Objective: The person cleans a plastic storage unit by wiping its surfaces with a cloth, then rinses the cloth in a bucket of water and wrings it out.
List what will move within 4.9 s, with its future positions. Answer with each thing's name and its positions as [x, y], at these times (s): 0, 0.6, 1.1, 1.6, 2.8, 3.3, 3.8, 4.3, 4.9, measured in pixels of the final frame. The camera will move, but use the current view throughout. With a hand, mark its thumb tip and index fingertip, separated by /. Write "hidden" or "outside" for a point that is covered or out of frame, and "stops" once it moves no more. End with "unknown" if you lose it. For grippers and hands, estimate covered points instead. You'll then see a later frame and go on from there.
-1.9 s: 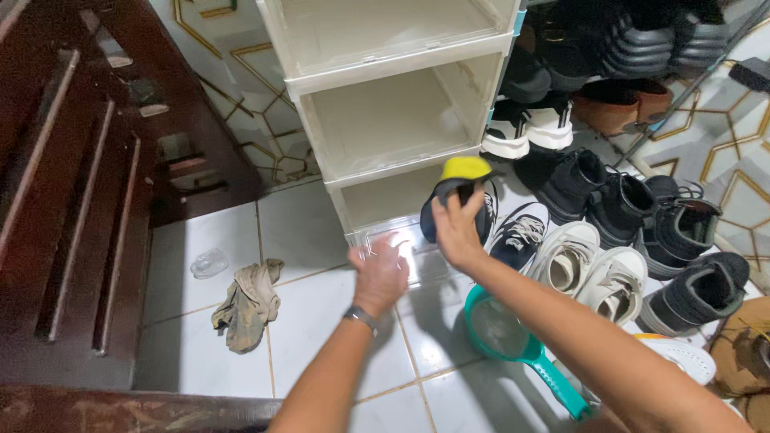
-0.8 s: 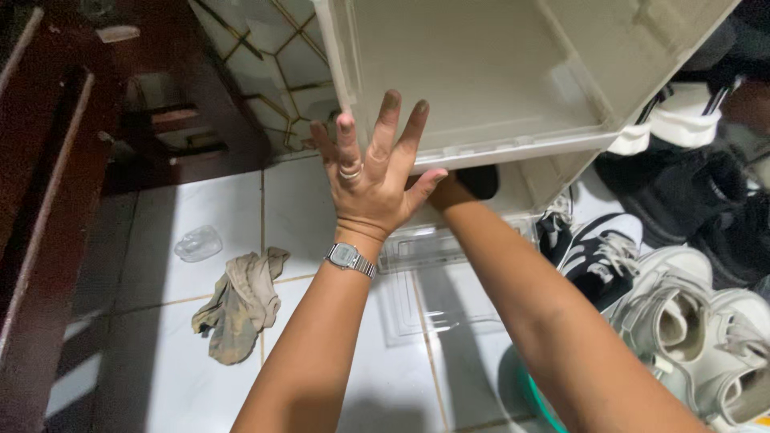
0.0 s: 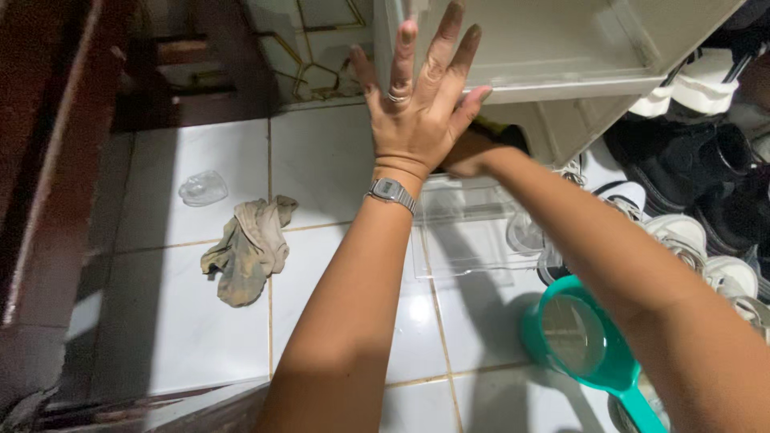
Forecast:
black and yellow cloth: [496, 136] [495, 135] [533, 82] [488, 114] [539, 185] [493, 255] [443, 307] [538, 231] [509, 179]
clear plastic compartment door: [479, 235] [479, 235] [479, 235] [479, 235] [479, 235] [459, 248] [473, 239] [517, 217] [549, 215]
left hand: [480, 85]/[472, 31] [469, 93]/[465, 52] [485, 70]/[467, 62] [481, 86]/[474, 73] [448, 214]/[464, 162] [387, 251]/[388, 253] [405, 248]/[401, 249] [437, 207]/[414, 154] [393, 228]/[404, 173]
right hand: [430, 152]/[419, 123] [438, 147]/[427, 129] [463, 47]/[446, 41] [443, 80]/[423, 74] [517, 202]/[519, 187] [471, 285]/[477, 248] [446, 313]/[433, 297] [573, 227]/[569, 198] [464, 171]/[474, 156]

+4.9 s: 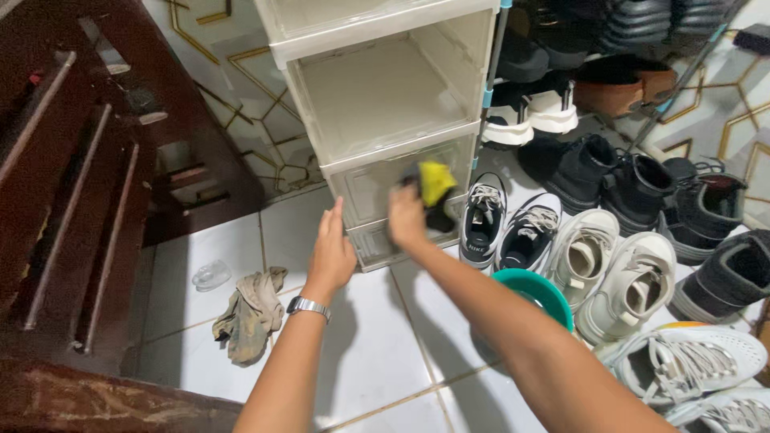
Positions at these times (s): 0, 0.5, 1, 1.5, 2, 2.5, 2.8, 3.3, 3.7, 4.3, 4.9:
black and yellow cloth: [433, 192] [373, 239] [451, 247] [671, 427] outside outside outside outside [584, 335] [438, 209] [397, 230]
teal plastic water dipper: [532, 306] [532, 306] [532, 306] [532, 306] [526, 322] [550, 357] [555, 360] [553, 339] stops
clear plastic compartment door: [395, 242] [395, 242] [395, 242] [395, 242] [395, 242] [397, 240] [399, 237] [402, 241] [417, 272] stops
left hand: [344, 240]/[338, 198] [355, 248]/[361, 232] [385, 226]/[401, 228] [416, 246]/[414, 247] [407, 251]/[404, 250] [402, 238]/[399, 241] [400, 223]/[404, 226] [405, 239]/[411, 244] [425, 288]/[428, 293] [329, 133]/[304, 110] [353, 137]/[340, 124]
right hand: [397, 196]/[404, 184] [371, 249]/[371, 237] [453, 210]/[441, 211] [619, 409]/[599, 383] [582, 398]/[612, 400] outside outside [612, 414]/[656, 413] [558, 307]/[535, 298] [426, 229]/[432, 203] [379, 243]/[372, 233]

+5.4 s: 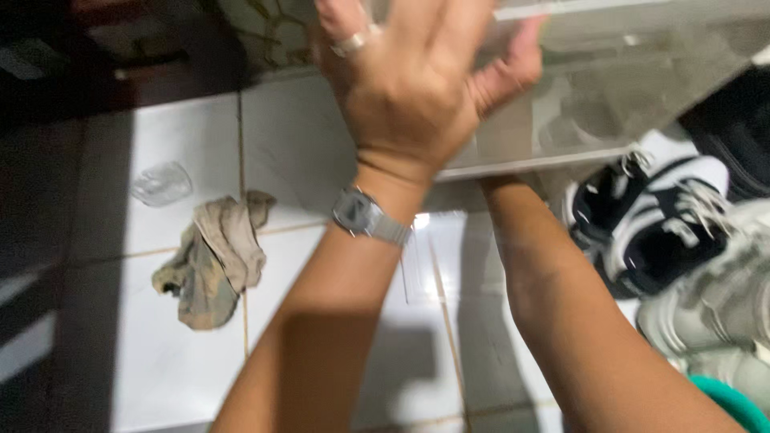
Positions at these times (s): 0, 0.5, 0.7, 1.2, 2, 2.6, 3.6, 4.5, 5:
black and yellow cloth: hidden hidden hidden hidden [440, 242] [528, 170] [515, 295] [520, 216] [500, 220]
clear plastic compartment door: [463, 259] [463, 259] [463, 259] [463, 259] [463, 259] [463, 259] [460, 283] [488, 235] [481, 234]
left hand: [532, 29]/outside [509, 31]/outside [501, 32]/outside [513, 29]/outside [531, 67]/[511, 18] [373, 221]/[313, 162] [414, 279]/[414, 276] [412, 190]/[415, 219] [409, 197]/[402, 207]
right hand: [457, 130]/[465, 129] [434, 177]/[440, 175] [459, 181]/[467, 181] [454, 189]/[466, 199] [411, 277]/[414, 238] [562, 173]/[544, 170] [547, 275]/[526, 265] [508, 201]/[516, 189] [498, 215]/[551, 196]

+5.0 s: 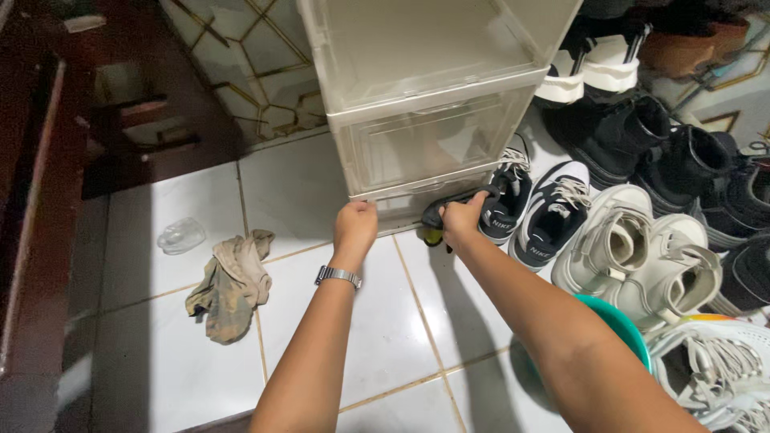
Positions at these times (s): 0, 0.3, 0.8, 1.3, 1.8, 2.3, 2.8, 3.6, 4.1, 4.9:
black and yellow cloth: [448, 213] [396, 208] [552, 220] [650, 351] [567, 342] [453, 255] [428, 258] [446, 244] [434, 240] [436, 262]
teal plastic water dipper: [602, 339] [602, 339] [602, 339] [575, 360] [496, 337] [436, 266] [442, 255] [438, 264] stops
left hand: [371, 201]/[369, 211] [381, 202]/[375, 211] [429, 248]/[425, 253] [545, 352]/[537, 352] [461, 318]/[467, 320] [409, 266]/[412, 264] [407, 250]/[390, 229] [448, 252]/[445, 237] [452, 217]/[438, 225] [424, 202]/[434, 221]
right hand: [444, 209]/[480, 188] [380, 219]/[380, 210] [596, 227]/[569, 186] [648, 316]/[688, 332] [558, 304]/[584, 313] [453, 239]/[461, 232] [436, 272]/[432, 270] [453, 229]/[450, 226] [439, 213]/[427, 224] [451, 221]/[421, 233]

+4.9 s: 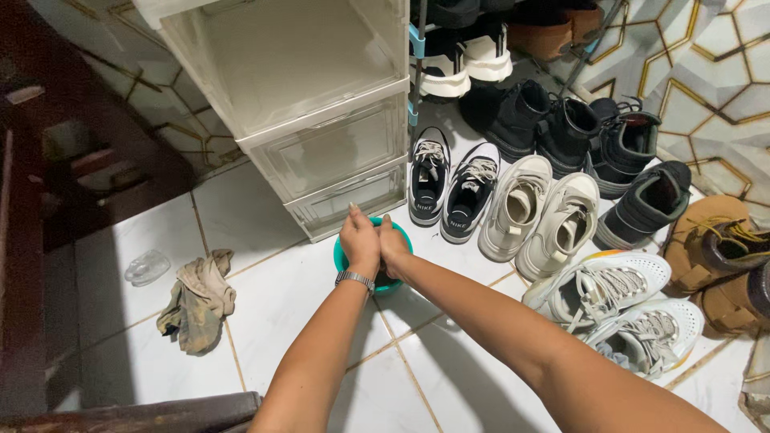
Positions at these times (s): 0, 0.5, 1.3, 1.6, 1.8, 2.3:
black and yellow cloth: [379, 255] [373, 250] [357, 246] [346, 247] [343, 235] [536, 260]
left hand: [354, 205]/[369, 219] [344, 211]/[361, 228] [333, 213]/[347, 230] [324, 221]/[333, 230] [311, 204]/[326, 216] [530, 268]/[545, 277]
right hand: [387, 217]/[364, 233] [378, 225]/[366, 240] [369, 231]/[359, 242] [361, 232]/[352, 248] [349, 222]/[359, 221] [537, 252]/[533, 225]

